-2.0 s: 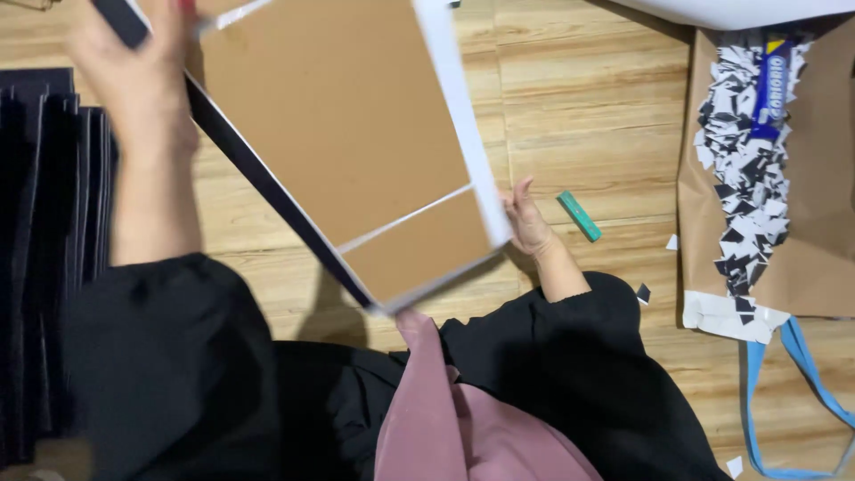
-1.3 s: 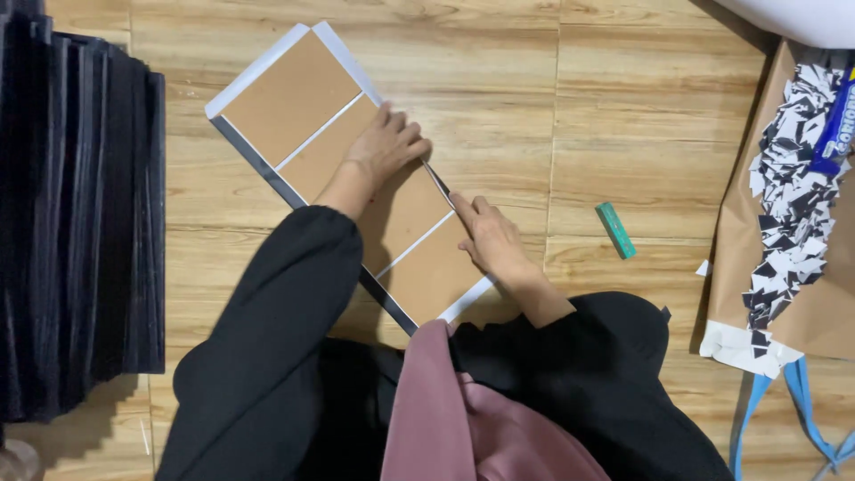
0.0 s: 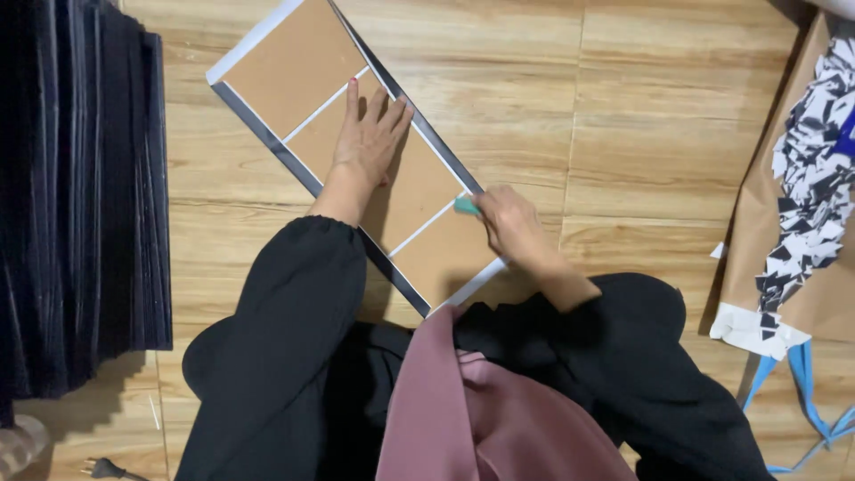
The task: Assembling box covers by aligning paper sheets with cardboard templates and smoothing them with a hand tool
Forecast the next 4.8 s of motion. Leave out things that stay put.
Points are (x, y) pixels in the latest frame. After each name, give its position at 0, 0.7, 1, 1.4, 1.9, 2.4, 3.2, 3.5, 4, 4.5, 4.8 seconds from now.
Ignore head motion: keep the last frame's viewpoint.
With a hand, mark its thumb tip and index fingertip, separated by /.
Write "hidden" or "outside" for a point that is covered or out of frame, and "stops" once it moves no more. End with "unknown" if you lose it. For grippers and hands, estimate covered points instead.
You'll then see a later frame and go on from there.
cardboard box cover with black paper edges: (363, 154) (366, 152) (368, 156) (367, 156) (364, 166) (356, 164) (357, 164) (360, 170) (367, 181) (360, 171) (363, 173)
small green smoothing tool: (473, 207) (500, 235) (443, 123) (409, 56) (379, 88) (387, 33) (365, 54) (390, 96) (415, 153) (486, 228) (507, 251)
left hand: (385, 183)/(413, 104) (385, 184)/(399, 95) (381, 183)/(394, 100) (380, 182)/(392, 98) (383, 179)/(386, 108) (375, 153)/(352, 55) (375, 145)/(341, 50) (374, 149)/(357, 55) (384, 151)/(360, 58) (417, 249)/(445, 170) (434, 202)/(449, 168)
right hand: (478, 207)/(479, 204) (500, 241)/(500, 229) (445, 139)/(446, 124) (410, 74)/(413, 57) (385, 95)/(381, 78) (386, 52)/(392, 36) (370, 67)/(369, 55) (394, 108)/(390, 97) (418, 158)/(426, 156) (487, 240)/(489, 230) (507, 264)/(510, 250)

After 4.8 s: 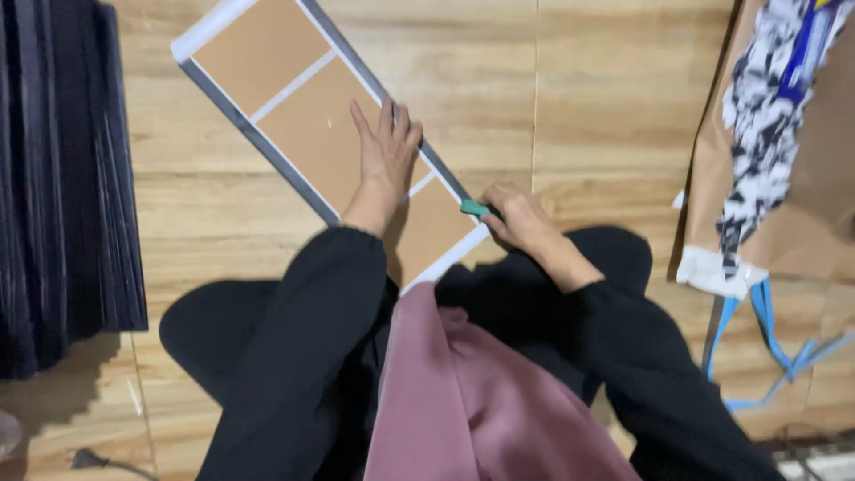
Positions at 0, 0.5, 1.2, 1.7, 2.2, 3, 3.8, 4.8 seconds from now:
cardboard box cover with black paper edges: (334, 140) (323, 145) (324, 173) (326, 173) (326, 174) (320, 173) (320, 174) (324, 185)
small green smoothing tool: (481, 210) (577, 177) (580, 185) (580, 185) (580, 185) (511, 125) (474, 147) (469, 147)
left hand: (406, 166)/(418, 131) (401, 147)/(402, 124) (396, 170)/(418, 91) (447, 159)/(480, 146) (440, 164)/(475, 155) (434, 167)/(466, 155) (440, 163)/(464, 158) (434, 162)/(458, 166)
right hand: (482, 223)/(484, 209) (557, 173)/(621, 135) (461, 188)/(478, 158) (469, 194)/(480, 163) (466, 213)/(471, 178) (510, 143)/(516, 120) (475, 160)/(480, 148) (471, 149)/(476, 138)

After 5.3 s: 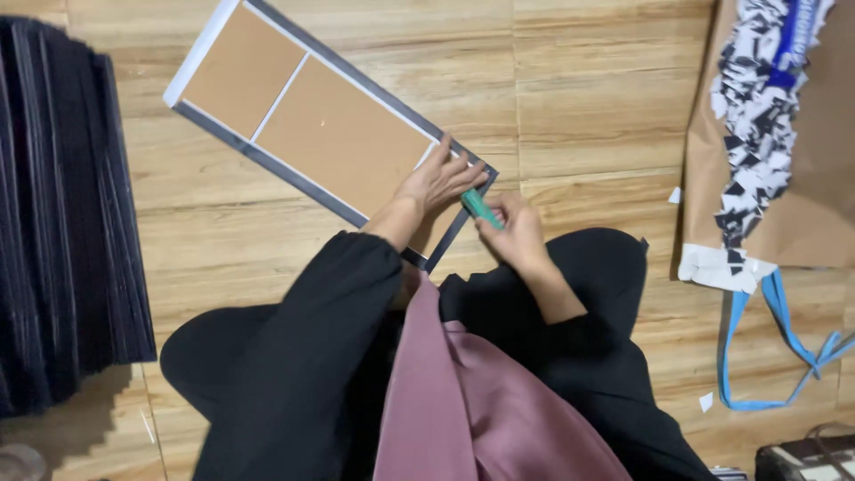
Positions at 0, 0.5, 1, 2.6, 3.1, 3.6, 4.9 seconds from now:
cardboard box cover with black paper edges: (341, 140) (343, 138) (313, 156) (413, 84) (305, 186) (294, 190) (292, 196)
small green smoothing tool: (482, 208) (438, 254) (505, 184) (557, 205) (557, 205) (557, 205) (441, 217)
left hand: (433, 211)/(475, 183) (427, 180)/(463, 175) (422, 186)/(460, 155) (11, 10)/(8, 14) (336, 203)/(297, 146) (399, 198)/(444, 156) (416, 170)/(442, 145)
right hand: (478, 228)/(488, 216) (446, 260)/(442, 249) (499, 200)/(508, 183) (622, 142)/(542, 125) (439, 188)/(452, 155) (483, 186)/(495, 163) (464, 236)/(448, 205)

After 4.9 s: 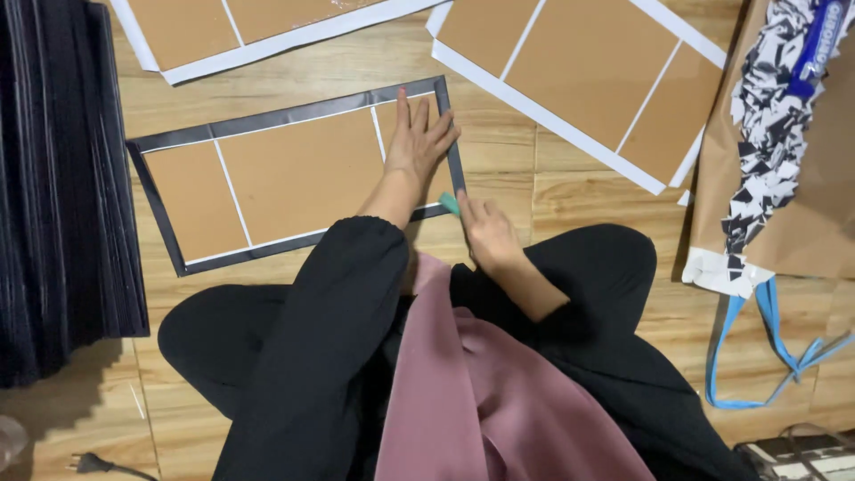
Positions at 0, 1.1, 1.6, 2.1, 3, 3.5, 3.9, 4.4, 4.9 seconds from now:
cardboard box cover with black paper edges: (305, 176) (342, 225) outside outside outside outside stops
small green smoothing tool: (454, 207) hidden (524, 214) (524, 214) (524, 214) (524, 214) (524, 214) (524, 214) (467, 136)
cardboard box cover with black paper edges: (281, 16) (281, 16) (281, 16) (281, 16) (324, 14) (317, 109) (306, 165) stops
left hand: (430, 157)/(458, 132) (253, 219)/(237, 157) unknown
right hand: (474, 228)/(461, 196) (455, 173)/(447, 114) outside (295, 81)/(308, 77) (377, 126)/(384, 94) (410, 175)/(436, 139) (423, 188)/(437, 143) (436, 187)/(426, 158) (458, 146)/(469, 112)

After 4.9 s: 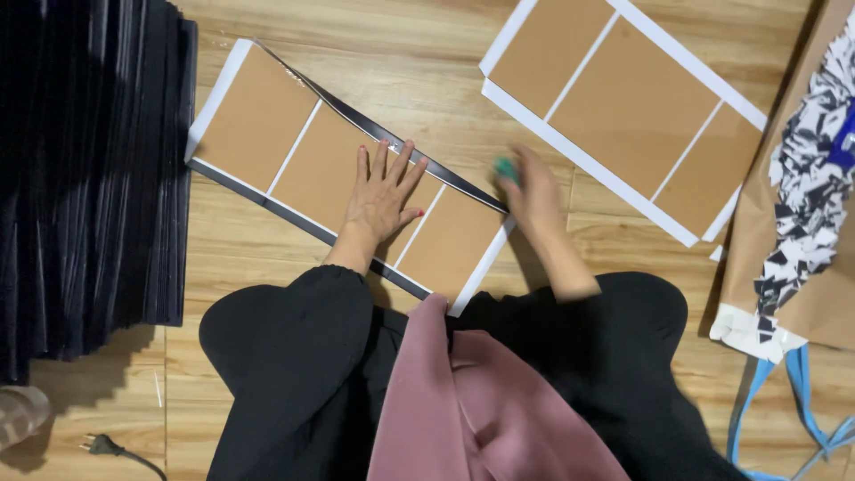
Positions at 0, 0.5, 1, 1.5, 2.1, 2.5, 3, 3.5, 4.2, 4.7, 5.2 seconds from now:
small green smoothing tool: (509, 174) (494, 221) (480, 215) (375, 151) (261, 64) (242, 62) (273, 102) (341, 107) (498, 180) (597, 203) (630, 190)
left hand: (421, 213)/(425, 161) (406, 205)/(414, 153) (367, 189)/(350, 103) (366, 186)/(327, 108) (367, 184)/(316, 109) (361, 179)/(327, 139) (356, 175)/(325, 126) (362, 185)/(290, 98) (364, 191)/(322, 114) (406, 217)/(429, 156) (409, 208)/(426, 156)
right hand: (498, 181)/(513, 151) (491, 229)/(490, 217) (479, 224)/(478, 213) (381, 160)/(380, 151) (273, 78)/(263, 58) (257, 70)/(254, 61) (279, 113)/(276, 95) (343, 119)/(343, 102) (494, 187)/(499, 177) (587, 212)/(627, 174) (526, 211)/(534, 210)

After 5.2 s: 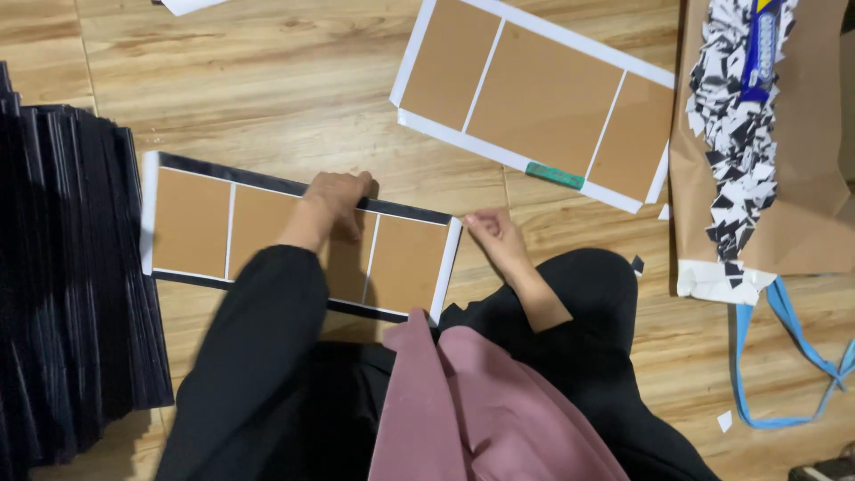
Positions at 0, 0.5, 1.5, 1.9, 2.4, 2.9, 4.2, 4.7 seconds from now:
small green smoothing tool: (554, 175) (554, 175) (366, 160) (417, 241) (458, 215) (381, 174) (496, 224) hidden
cardboard box cover with black paper edges: (299, 240) (314, 256) (288, 276) (288, 274) (288, 274) (287, 273) (304, 216) (276, 248)
left hand: (356, 243)/(361, 191) (334, 234)/(321, 179) (407, 254)/(409, 217) (407, 256)/(397, 205) (402, 253)/(430, 235) (404, 253)/(413, 240) (255, 138)/(270, 124) (90, 248)/(73, 248)
right hand: (465, 218)/(477, 215) (430, 247)/(446, 214) (374, 167)/(371, 159) (428, 248)/(420, 237) (459, 215)/(461, 212) (391, 183)/(383, 167) (493, 235)/(490, 207) (449, 221)/(439, 197)

